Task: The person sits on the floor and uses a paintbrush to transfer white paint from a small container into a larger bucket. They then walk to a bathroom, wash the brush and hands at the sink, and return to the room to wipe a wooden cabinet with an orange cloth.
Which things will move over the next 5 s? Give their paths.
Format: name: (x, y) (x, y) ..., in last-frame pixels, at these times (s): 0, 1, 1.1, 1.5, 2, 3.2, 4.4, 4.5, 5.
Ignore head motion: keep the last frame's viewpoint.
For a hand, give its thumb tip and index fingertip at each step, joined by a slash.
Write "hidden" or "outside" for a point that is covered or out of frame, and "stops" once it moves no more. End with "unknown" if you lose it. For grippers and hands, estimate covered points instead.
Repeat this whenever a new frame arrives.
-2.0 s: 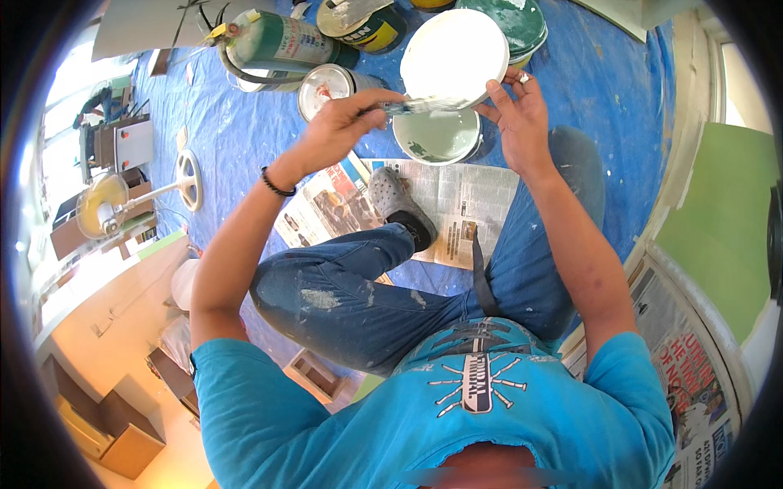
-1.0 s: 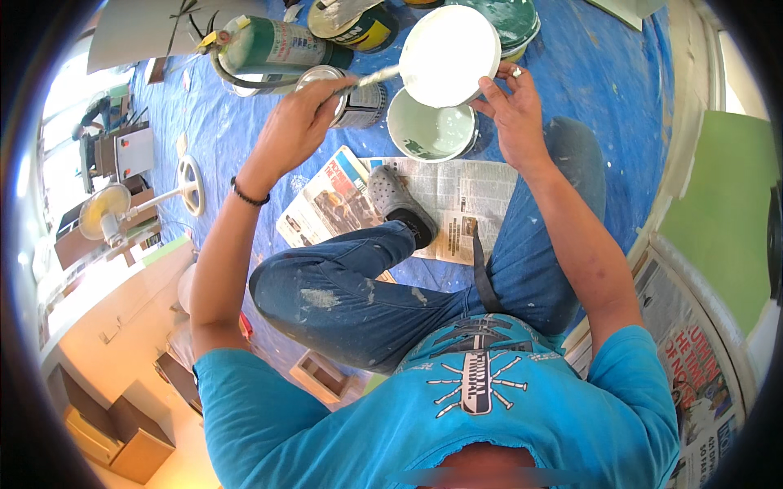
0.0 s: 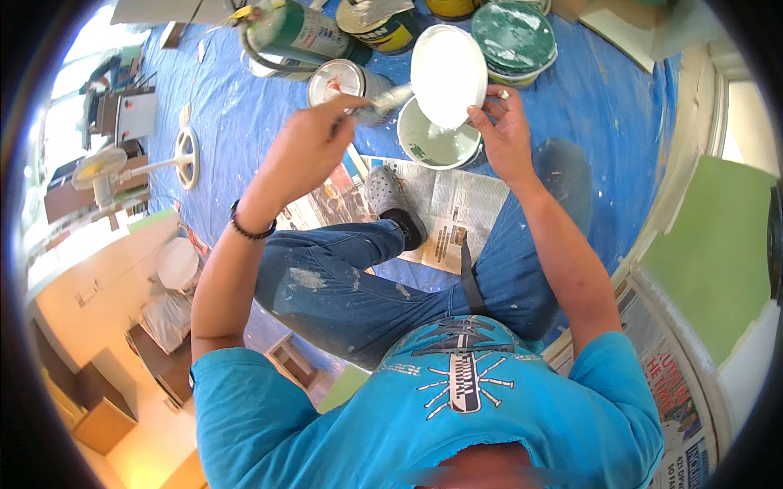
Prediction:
paintbrush: (373, 105) (265, 56) (258, 66) (245, 88) (252, 82) (413, 38) (436, 55) (440, 55) (456, 69)
white bucket lid: (449, 76) (419, 119) (420, 124) (438, 129) stops
left hand: (352, 123)/(363, 106) (253, 92)/(260, 64) (254, 87)/(255, 60) (243, 90)/(250, 67) (250, 93)/(257, 67) (402, 42)/(407, 36) (435, 62)/(433, 62) (437, 63)/(434, 61) (448, 68)/(447, 65)
right hand: (470, 107)/(482, 89) (452, 161)/(443, 148) (453, 169)/(439, 159) (457, 175)/(450, 170) (441, 164)/(423, 136) (413, 124)/(420, 85) (407, 131)/(417, 88) stops

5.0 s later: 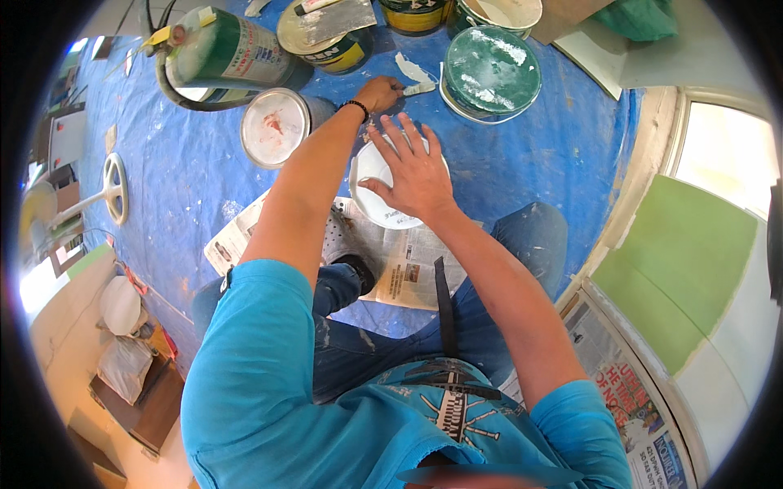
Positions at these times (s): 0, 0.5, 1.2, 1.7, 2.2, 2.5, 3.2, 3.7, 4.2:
paintbrush: (409, 90) (329, 70) (275, 180) (275, 181) (269, 176) (270, 178) (271, 179) (262, 180) (263, 177)
white bucket lid: (398, 183) (394, 181) (396, 171) (398, 166) (399, 165) (398, 174) (395, 166) (379, 186) (377, 191)
left hand: (400, 90)/(397, 85) (317, 67)/(344, 81) (258, 203)/(268, 195) (264, 194)/(263, 190) (259, 186)/(259, 186) (260, 189)/(262, 187) (258, 190)/(260, 189) (249, 195)/(252, 199) (249, 193)/(252, 188)
right hand: (363, 182)/(375, 128) (362, 186)/(381, 126) (372, 212)/(383, 140) (372, 211)/(361, 157) (372, 210)/(362, 160) (368, 221)/(368, 153) (374, 208)/(370, 152) (350, 181)/(377, 130) (347, 164)/(377, 138)

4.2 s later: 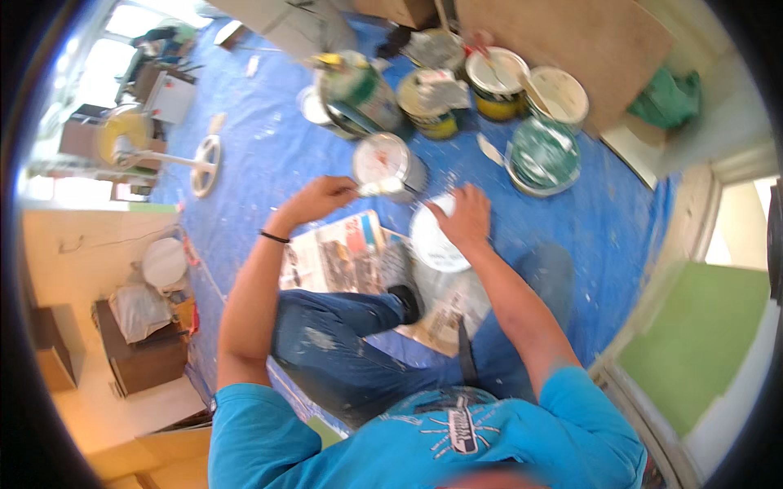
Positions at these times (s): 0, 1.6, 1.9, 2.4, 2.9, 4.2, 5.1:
paintbrush: (367, 188) (409, 210) (401, 215) (371, 184) (367, 186) (374, 176) (359, 175)
white bucket lid: (445, 232) (449, 284) (452, 280) (444, 242) (445, 232) stops
left hand: (354, 195)/(355, 194) (386, 213)/(393, 210) (381, 214)/(395, 212) (350, 206)/(362, 184) (350, 203)/(358, 184) (359, 192)/(367, 170) (344, 194)/(352, 171)
right hand: (428, 204)/(454, 192) (451, 281)/(458, 262) (454, 272)/(462, 255) (450, 208)/(463, 205) (460, 202)/(474, 191) (471, 198)/(479, 179) (496, 207)/(513, 201)

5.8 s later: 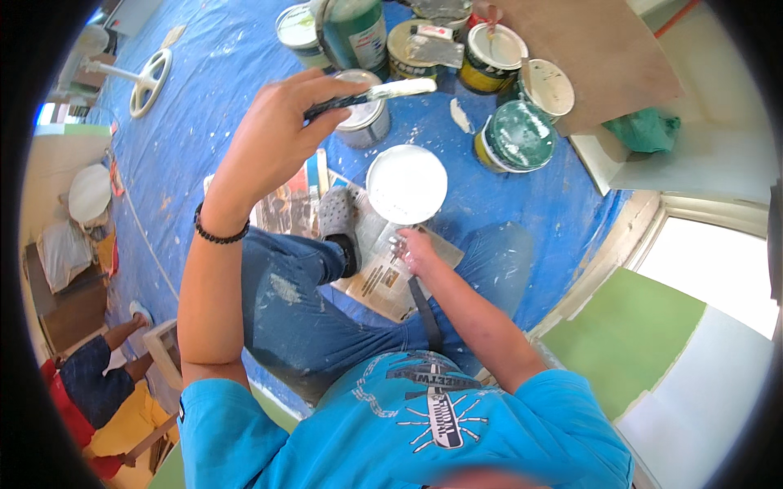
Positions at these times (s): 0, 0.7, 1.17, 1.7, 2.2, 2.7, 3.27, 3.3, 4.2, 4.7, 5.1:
paintbrush: (369, 94) (371, 94) (368, 95) (366, 84) (377, 88) (353, 100) (355, 98) (356, 98) (348, 97) (354, 105) (359, 103)
white bucket lid: (406, 185) (406, 185) (408, 178) (524, 188) (620, 177) (589, 153) (589, 146) stops
green and yellow bucket of pale paint: (406, 187) (406, 187) (407, 182) (502, 190) (603, 183) (575, 156) stops
paint-stained green lid: (521, 134) (521, 134) (521, 134) (521, 134) (521, 134) (521, 134) (521, 134) (521, 134) (521, 134) (527, 110) (531, 113)
left hand: (344, 112)/(360, 89) (342, 113)/(360, 86) (340, 114)/(359, 88) (338, 106)/(355, 76) (346, 110)/(367, 80) (324, 121)/(342, 92) (329, 120)/(346, 93) (330, 120)/(347, 92) (325, 112)/(345, 85) (329, 126)/(346, 98) (332, 121)/(351, 92)
right hand: (397, 227)/(397, 228) (404, 219)/(425, 222) (386, 161)/(421, 133) (577, 151)/(600, 133) (653, 139)/(663, 145) (615, 119)/(624, 130) (556, 131)/(572, 125) (531, 141)/(547, 131) (473, 156)/(490, 134) (531, 104)/(546, 101) (497, 152)/(509, 139)

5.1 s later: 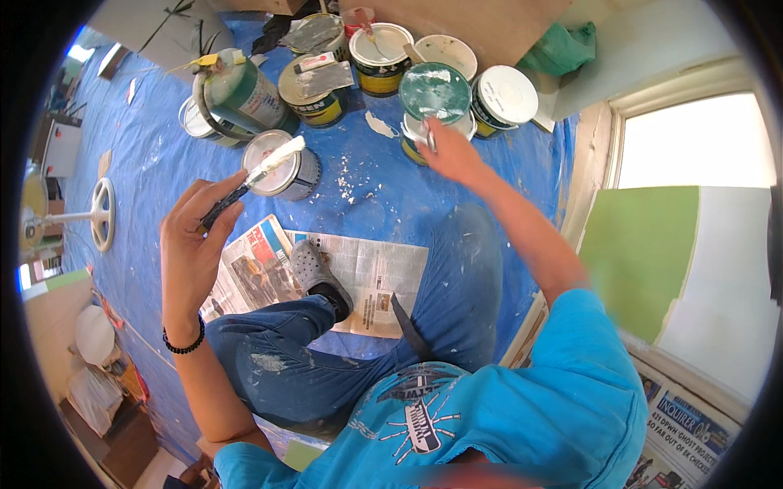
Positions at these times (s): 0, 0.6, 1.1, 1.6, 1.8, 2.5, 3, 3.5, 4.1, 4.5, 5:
paintbrush: (251, 181) (254, 181) (251, 181) (257, 179) (253, 180) (250, 181) (258, 186) (248, 182) (224, 225) (209, 221) (202, 231)
paint-stained green lid: (436, 93) (435, 92) (441, 117) (433, 121) (435, 122) (435, 118) (465, 109) (475, 129) stops
green and yellow paint bucket: (436, 134) (436, 134) (436, 134) (436, 134) (436, 134) (436, 134) (452, 125) (464, 140) stops
left hand: (236, 208)/(240, 175) (238, 208)/(242, 175) (237, 206)/(242, 172) (242, 204)/(248, 171) (240, 206)/(244, 174) (240, 205)/(242, 177) (246, 210)/(249, 178) (237, 209)/(238, 180) (209, 247)/(205, 214) (200, 248)/(193, 218) (201, 252)/(192, 221)
right hand: (419, 145)/(426, 128) (437, 130)/(434, 116) (449, 157)/(446, 143) (405, 94)/(419, 63) (395, 107)/(411, 73) (438, 151)/(422, 121) (469, 91)/(467, 57) (476, 105)/(479, 79) (369, 147)/(395, 122) (360, 125)/(370, 117) (346, 143)/(354, 138)

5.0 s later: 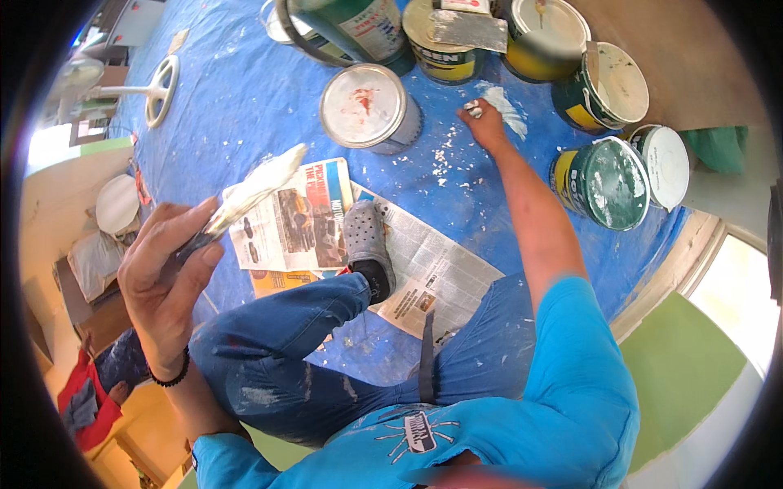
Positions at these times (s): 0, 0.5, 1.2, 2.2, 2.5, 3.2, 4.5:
paintbrush: (223, 219) (168, 174) (325, 140) outside (243, 1) (116, 128) (555, 47)
green paint bucket with white lid: (291, 27) (291, 27) (291, 27) (291, 27) (285, 32) (280, 248) (571, 154)
left hand: (215, 251)/(208, 202) (167, 223)/(151, 172) (327, 126)/(346, 119) outside (260, 1)/outside (134, 105)/(160, 106) (575, 65)/(570, 81)
right hand: (460, 110)/(471, 108) (469, 113)/(478, 119) (493, 212)/(504, 203) (516, 205)/(529, 197) (518, 206)/(534, 198) (577, 192)/(558, 200) (637, 236)/(624, 222)

